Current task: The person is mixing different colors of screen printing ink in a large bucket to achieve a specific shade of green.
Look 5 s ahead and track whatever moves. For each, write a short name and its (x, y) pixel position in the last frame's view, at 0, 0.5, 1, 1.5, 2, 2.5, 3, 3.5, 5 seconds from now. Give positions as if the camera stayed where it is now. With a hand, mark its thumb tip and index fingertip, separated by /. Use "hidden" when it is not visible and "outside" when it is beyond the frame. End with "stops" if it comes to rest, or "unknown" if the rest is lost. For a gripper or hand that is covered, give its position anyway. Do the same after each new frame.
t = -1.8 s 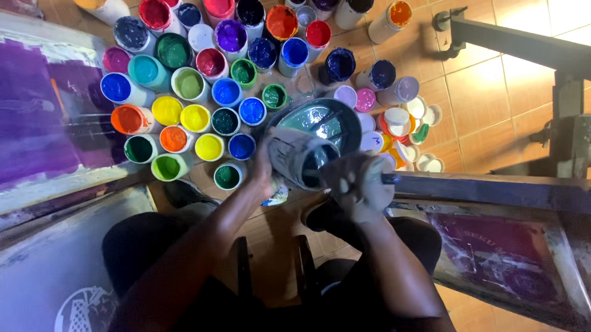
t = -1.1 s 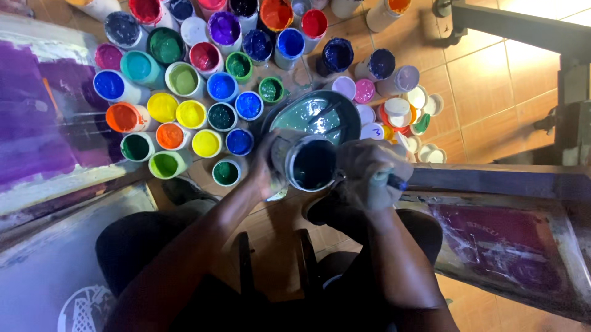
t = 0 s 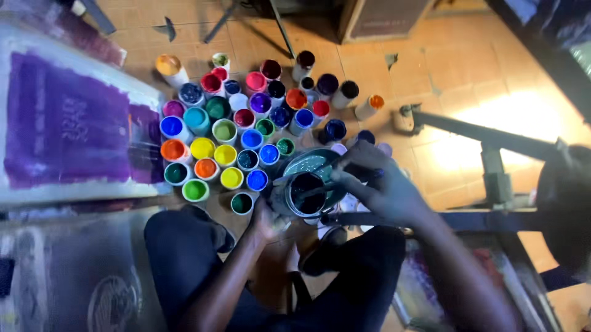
plastic jar of dark green ink: (300, 195) (287, 189) (283, 183) (289, 189) (292, 181) (293, 176) (298, 173) (298, 176) (303, 205)
long paint-stained stirring stick: (340, 184) (337, 201) (316, 191) (322, 189) (322, 193) (336, 183) (345, 190) (345, 181) (370, 212)
left hand: (274, 177)/(285, 185) (259, 187)/(277, 185) (249, 178)/(271, 169) (255, 178)/(269, 161) (259, 174)/(271, 161) (260, 175)/(274, 161) (270, 184)/(277, 166) (266, 184)/(276, 165) (274, 181)/(297, 176)
right hand: (332, 180)/(332, 173) (326, 210)/(324, 204) (372, 177)/(307, 187) (358, 182)/(306, 183) (348, 193)/(327, 190) (365, 190)/(357, 193) (374, 190)/(355, 187) (377, 187)/(370, 192) (407, 210)/(395, 231)

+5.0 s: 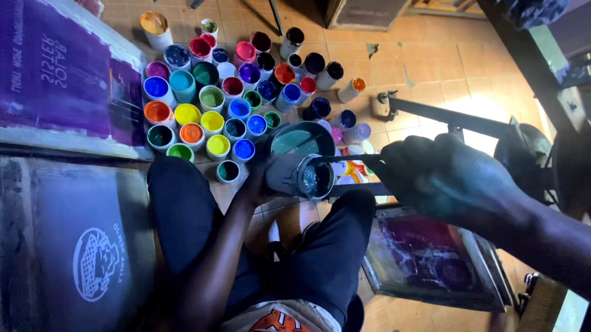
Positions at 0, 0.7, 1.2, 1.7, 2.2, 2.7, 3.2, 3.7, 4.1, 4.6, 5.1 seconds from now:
plastic jar of dark green ink: (301, 176) (302, 168) (299, 159) (297, 151) (313, 149) (303, 153) (303, 158) (308, 151) (310, 147) (313, 146) (310, 149)
long paint-stained stirring stick: (377, 158) (374, 150) (377, 146) (391, 159) (393, 170) (379, 147) (380, 154) (382, 138) (382, 126) (385, 125) (384, 134)
left hand: (275, 152)/(294, 151) (274, 154)/(291, 153) (269, 150)/(288, 141) (272, 142)/(294, 138) (290, 138)/(306, 130) (289, 138)/(310, 137) (284, 147)/(302, 151) (291, 140)/(307, 143) (287, 135)/(303, 139) (300, 135)/(305, 136) (282, 139)/(294, 141)
right hand: (409, 154)/(400, 171) (385, 170)/(391, 170) (436, 159)/(401, 161) (437, 186)/(425, 169) (416, 187)/(402, 177) (479, 150)/(488, 143) (337, 170)/(337, 152) (328, 160)/(336, 141) (339, 158)/(345, 141) (314, 175)/(325, 147) (334, 178)/(335, 161)

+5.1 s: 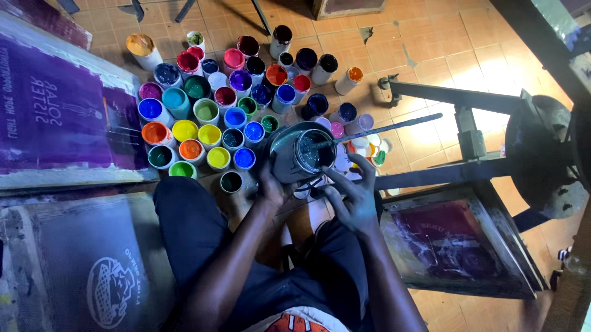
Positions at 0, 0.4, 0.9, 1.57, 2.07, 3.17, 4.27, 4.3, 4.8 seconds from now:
plastic jar of dark green ink: (304, 155) (292, 150) (270, 125) (258, 112) (251, 114) (235, 101) (235, 107) (235, 108) (227, 106)
long paint-stained stirring stick: (379, 130) (359, 113) (361, 98) (327, 80) (319, 84) (281, 75) (288, 77) (289, 78) (272, 77)
left hand: (273, 149)/(287, 149) (263, 142)/(283, 139) (239, 124)/(259, 116) (233, 104)/(253, 99) (224, 109)/(242, 101) (210, 103)/(227, 97) stops
right hand: (326, 187)/(325, 169) (366, 168)/(341, 152) (284, 176)/(282, 175) (278, 184)/(282, 182) (289, 176)/(283, 177) (297, 159)/(295, 162) (294, 200)/(290, 192) (292, 197)/(290, 194) (284, 184)/(286, 187)

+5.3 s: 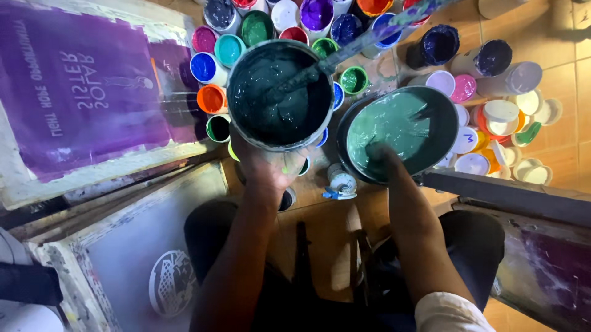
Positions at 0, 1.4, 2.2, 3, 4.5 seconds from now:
plastic jar of dark green ink: (280, 98) (358, 95) (326, 82) (336, 86) (318, 73)
long paint-stained stirring stick: (365, 40) (469, 56) (445, 12) (470, 24) outside
left hand: (240, 110)/(272, 91) (295, 101)/(321, 91) (265, 98)/(296, 82) (268, 97)/(297, 83) (260, 82)/(286, 75)
right hand: (368, 154)/(370, 156) (399, 125)/(388, 130) (406, 118)/(397, 122) (392, 133)/(402, 128) (423, 124)/(419, 125)

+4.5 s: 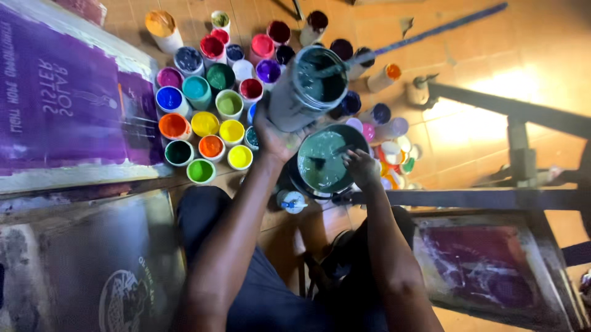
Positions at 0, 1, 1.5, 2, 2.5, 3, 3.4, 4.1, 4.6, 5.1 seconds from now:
plastic jar of dark green ink: (308, 89) (329, 116) (334, 139) (320, 122) (336, 146) (349, 159) (354, 160) (347, 161) (341, 149) (347, 168)
long paint-stained stirring stick: (416, 39) (425, 86) (433, 121) (409, 138) (456, 130) (499, 153) (478, 169) (485, 164) (474, 154) (497, 161)
left hand: (267, 92)/(286, 89) (295, 107)/(314, 105) (307, 124)/(321, 125) (292, 118)/(307, 120) (306, 135)/(313, 131) (322, 142)/(330, 140) (333, 136)/(344, 139) (322, 139)/(327, 143) (315, 132)/(320, 131) (325, 147)/(330, 150)
right hand: (357, 149)/(354, 151) (370, 136)/(375, 126) (446, 114)/(418, 114) (402, 133)/(392, 130) (456, 128)/(439, 131) (519, 154)/(484, 174) (491, 167)/(449, 191) (495, 153)/(457, 176) (497, 152)/(462, 172) (506, 158)/(473, 174)

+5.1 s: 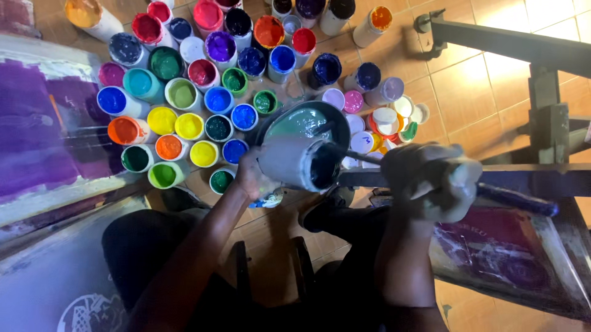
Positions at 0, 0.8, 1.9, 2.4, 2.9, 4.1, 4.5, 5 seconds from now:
plastic jar of dark green ink: (300, 163) (296, 160) (296, 159) (299, 159) (290, 147) (291, 156) (302, 170) (292, 159)
long paint-stained stirring stick: (439, 179) (434, 172) (448, 173) (430, 198) (424, 171) (434, 168) (444, 201) (427, 183)
left hand: (269, 143)/(279, 143) (264, 137)/(275, 134) (265, 136)/(276, 133) (269, 135)/(287, 132) (252, 129)/(270, 117) (254, 138)/(273, 124) (270, 133)/(298, 136) (255, 143)/(273, 137)
right hand: (448, 177)/(410, 195) (453, 182)/(415, 201) (408, 163)/(382, 184) (381, 178)/(368, 188) (388, 188)/(373, 199) (441, 163)/(401, 183) (448, 169)/(412, 185) (390, 169)/(374, 176)

